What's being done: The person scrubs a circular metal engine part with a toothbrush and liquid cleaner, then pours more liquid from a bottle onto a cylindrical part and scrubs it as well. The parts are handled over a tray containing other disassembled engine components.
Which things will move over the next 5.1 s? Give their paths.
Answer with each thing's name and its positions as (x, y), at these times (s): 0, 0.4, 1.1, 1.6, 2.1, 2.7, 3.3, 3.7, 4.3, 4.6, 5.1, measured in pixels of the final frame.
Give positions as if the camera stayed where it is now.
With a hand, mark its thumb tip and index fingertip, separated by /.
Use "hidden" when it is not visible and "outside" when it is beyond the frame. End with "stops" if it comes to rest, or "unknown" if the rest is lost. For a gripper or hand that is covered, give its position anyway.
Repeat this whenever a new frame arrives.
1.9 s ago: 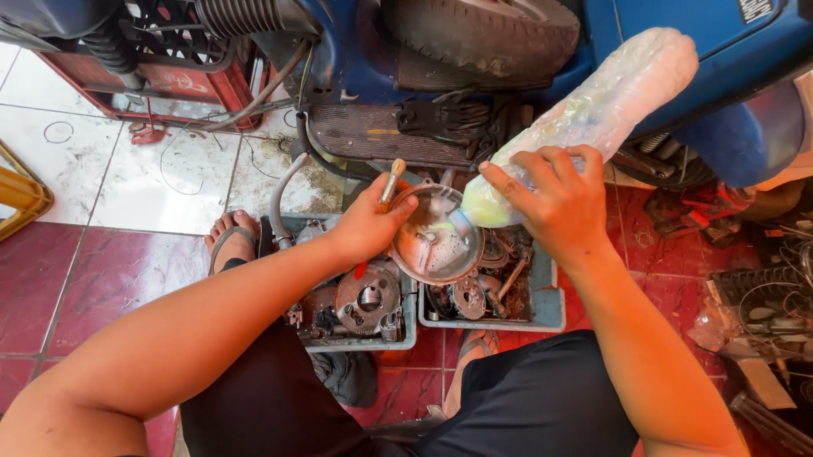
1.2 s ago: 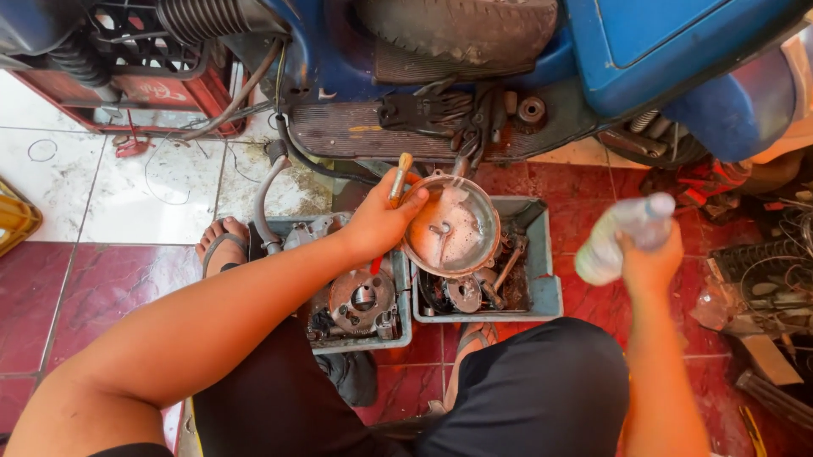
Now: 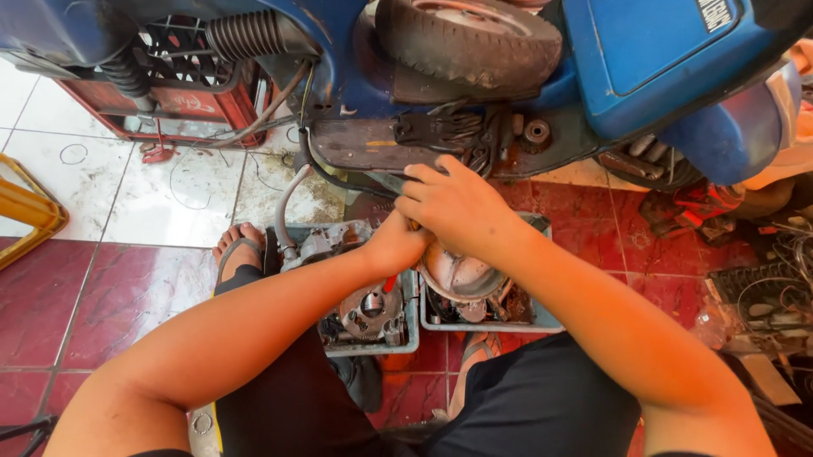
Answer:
round metal engine cover: (460, 260) (443, 244) (438, 234) (443, 234) (439, 221) (436, 217) (440, 225) (436, 218) (439, 218) (432, 216) (430, 216)
orange-handled brush: (398, 260) (498, 114) (481, 202) (470, 215) (471, 221) (467, 234) (465, 236) (466, 215) (486, 245) stops
clear plastic bottle: (606, 290) (606, 264) stops
left hand: (444, 220)/(441, 220) (423, 210)/(419, 213) (416, 198)/(424, 192) (418, 198)/(427, 197) (416, 190)/(425, 186) (415, 185)/(423, 178) (417, 187)/(428, 183) (413, 182)/(423, 180) (414, 184)/(419, 181) (408, 181)/(415, 175) (410, 180)/(415, 173)
right hand: (427, 211)/(409, 206) (523, 128)/(517, 115) (465, 201)/(464, 201) (453, 216)/(444, 221) (463, 226)/(445, 222) (453, 240)/(447, 237) (449, 243)/(440, 245) (455, 219)/(445, 211) (473, 251)/(468, 253) stops

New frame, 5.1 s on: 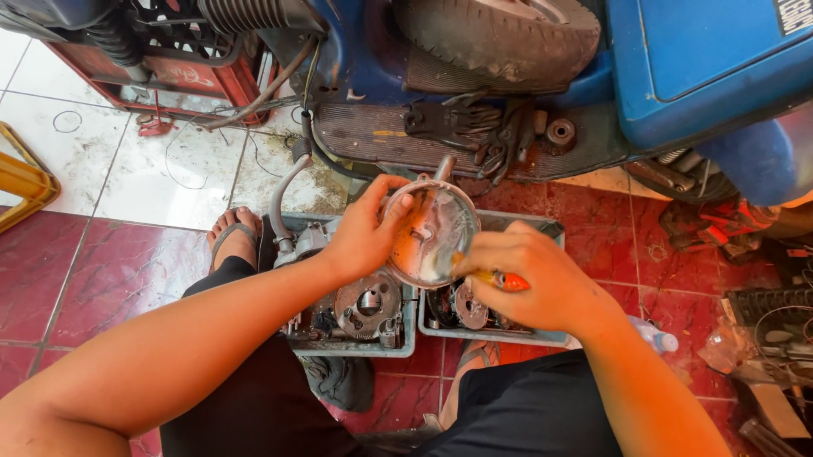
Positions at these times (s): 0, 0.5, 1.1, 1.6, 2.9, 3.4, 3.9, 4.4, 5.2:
round metal engine cover: (429, 234) (430, 235) (428, 235) (427, 232) (441, 255) (439, 242) (439, 238) (439, 235) (439, 222)
orange-handled brush: (484, 273) (484, 272) (490, 252) (489, 251) (485, 243) (482, 244) (473, 241) (464, 254) (493, 231)
left hand: (410, 193)/(416, 182) (415, 198)/(420, 185) (411, 197)/(415, 188) (406, 195)/(413, 185) (427, 210)/(434, 202) (420, 201)/(428, 192) (409, 195)/(422, 190) (407, 191)/(420, 189) (408, 190)/(414, 182)
right hand: (472, 280)/(463, 281) (473, 285)/(465, 282) (473, 248)/(470, 242) (475, 247)/(464, 250) (466, 242)/(452, 237) (462, 239)/(450, 239) (455, 231)/(443, 239) (452, 253)/(434, 248) (481, 227)/(471, 219)

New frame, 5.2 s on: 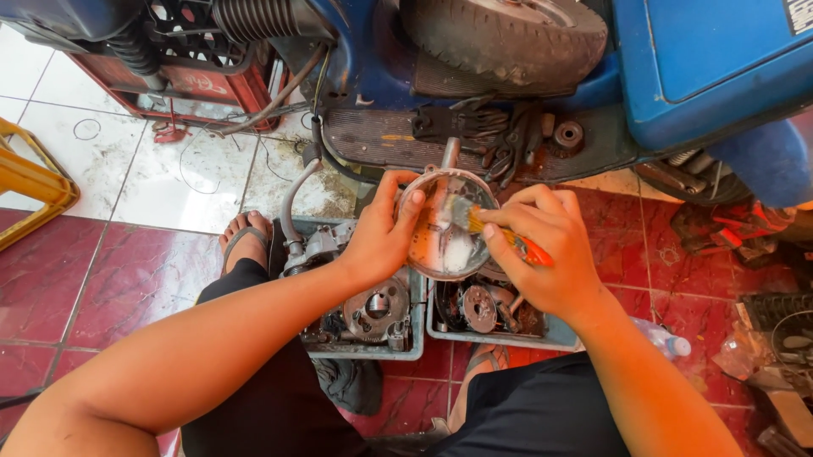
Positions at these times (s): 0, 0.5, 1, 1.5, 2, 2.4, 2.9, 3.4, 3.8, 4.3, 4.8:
round metal engine cover: (448, 225) (439, 227) (443, 231) stops
orange-handled brush: (502, 234) (493, 244) (479, 254) (489, 237) (491, 232) (501, 238) (494, 232) (494, 241) (484, 241) (485, 265) (486, 264)
right hand: (490, 229)/(479, 222) (478, 239)/(472, 241) (463, 251)/(463, 253) (475, 233)/(472, 237) (479, 227)/(477, 226) (484, 236)/(481, 242) (476, 228)/(477, 227) (473, 233)/(477, 233) (467, 240)/(462, 232) (466, 266)/(465, 275) (470, 265)/(466, 273)

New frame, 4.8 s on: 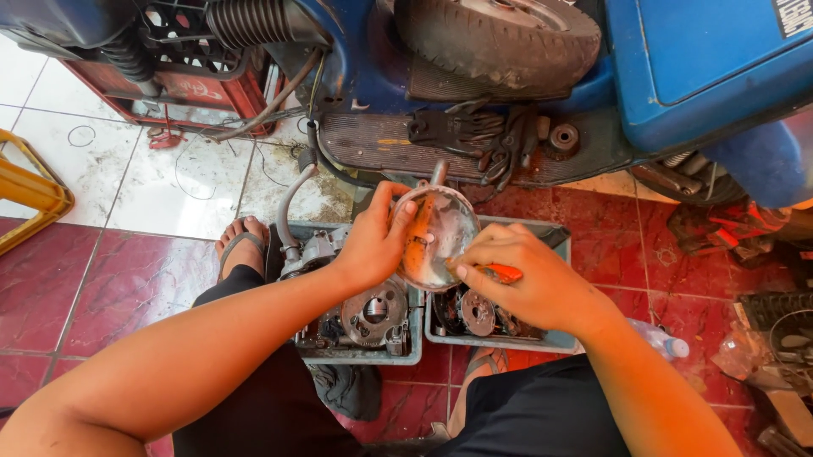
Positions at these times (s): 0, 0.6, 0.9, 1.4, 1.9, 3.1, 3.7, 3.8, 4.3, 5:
round metal engine cover: (433, 237) (430, 235) (432, 240) (433, 242) (436, 242) (430, 243) (431, 240) (433, 234) (429, 232) (441, 252)
orange-handled brush: (481, 268) (488, 249) (486, 246) (478, 270) (486, 260) (484, 265) (484, 251) (489, 240) (478, 252) (475, 260)
left hand: (410, 202)/(412, 198) (407, 200)/(409, 194) (408, 205)/(409, 201) (414, 209)/(416, 200) (414, 209)/(415, 203) (411, 208)/(412, 202) (409, 206)/(411, 201) (408, 202)/(410, 197) (406, 199)/(409, 191) (430, 217)/(431, 208)
right hand: (465, 269)/(461, 277) (473, 246)/(466, 241) (467, 241)/(457, 231) (458, 274)/(455, 281) (467, 255)/(470, 264) (463, 270)/(464, 276) (469, 248)/(469, 247) (471, 234)/(469, 227) (465, 248)/(459, 249) (460, 256)/(465, 266)

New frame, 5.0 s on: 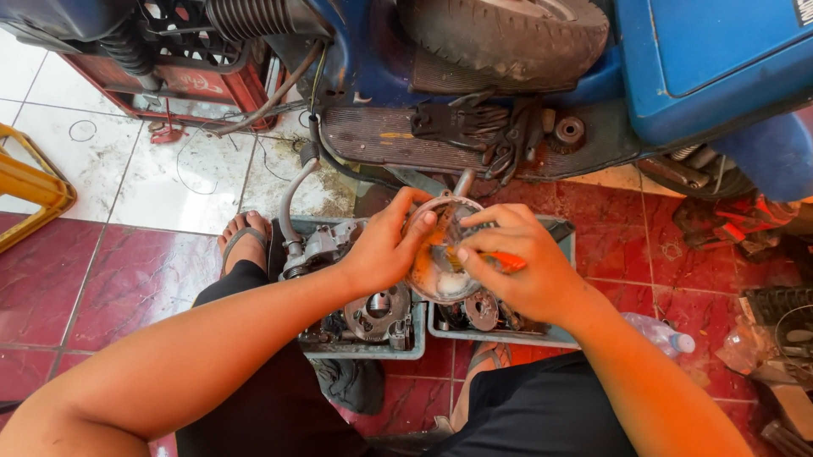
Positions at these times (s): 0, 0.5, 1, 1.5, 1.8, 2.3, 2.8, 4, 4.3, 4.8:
round metal engine cover: (446, 249) (447, 249) (445, 235) (448, 236) (448, 240) (442, 220) (438, 223) (437, 228) (439, 233) (439, 239)
orange-handled brush: (480, 256) (479, 250) (490, 246) (483, 241) (481, 246) (514, 226) (501, 239) (487, 251) (490, 250) (497, 231)
left hand: (435, 213)/(436, 204) (426, 205)/(433, 203) (416, 194)/(423, 192) (412, 194)/(424, 192) (421, 195)/(433, 193) (411, 195)/(416, 186) (410, 195)/(410, 186) (408, 198)/(412, 187) (412, 201)/(415, 192) (413, 204)/(411, 199)
right hand: (465, 252)/(470, 263) (463, 249)/(461, 263) (469, 239)/(463, 265) (471, 237)/(456, 247) (469, 246)/(457, 249) (494, 212)/(489, 211) (480, 232)/(479, 233) (468, 251)/(464, 259) (469, 249)/(466, 246) (481, 228)/(480, 226)

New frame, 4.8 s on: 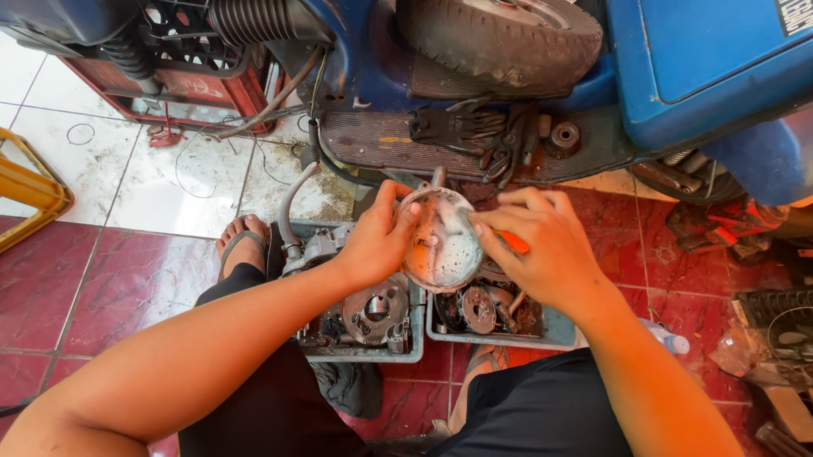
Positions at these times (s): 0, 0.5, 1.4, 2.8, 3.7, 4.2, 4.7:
orange-handled brush: (497, 232) (481, 245) (474, 266) (495, 237) (503, 237) (488, 252) (485, 241)
left hand: (413, 205)/(412, 201) (419, 203)/(427, 208) (417, 202)/(420, 197) (415, 197)/(412, 193) (414, 199)/(413, 194) (421, 203)/(419, 200) (422, 207)/(422, 203)
right hand: (481, 229)/(479, 227) (459, 238)/(446, 237) (458, 262)/(451, 272) (475, 232)/(474, 236) (482, 229)/(478, 226) (466, 249)/(458, 259) (468, 234)/(455, 237)

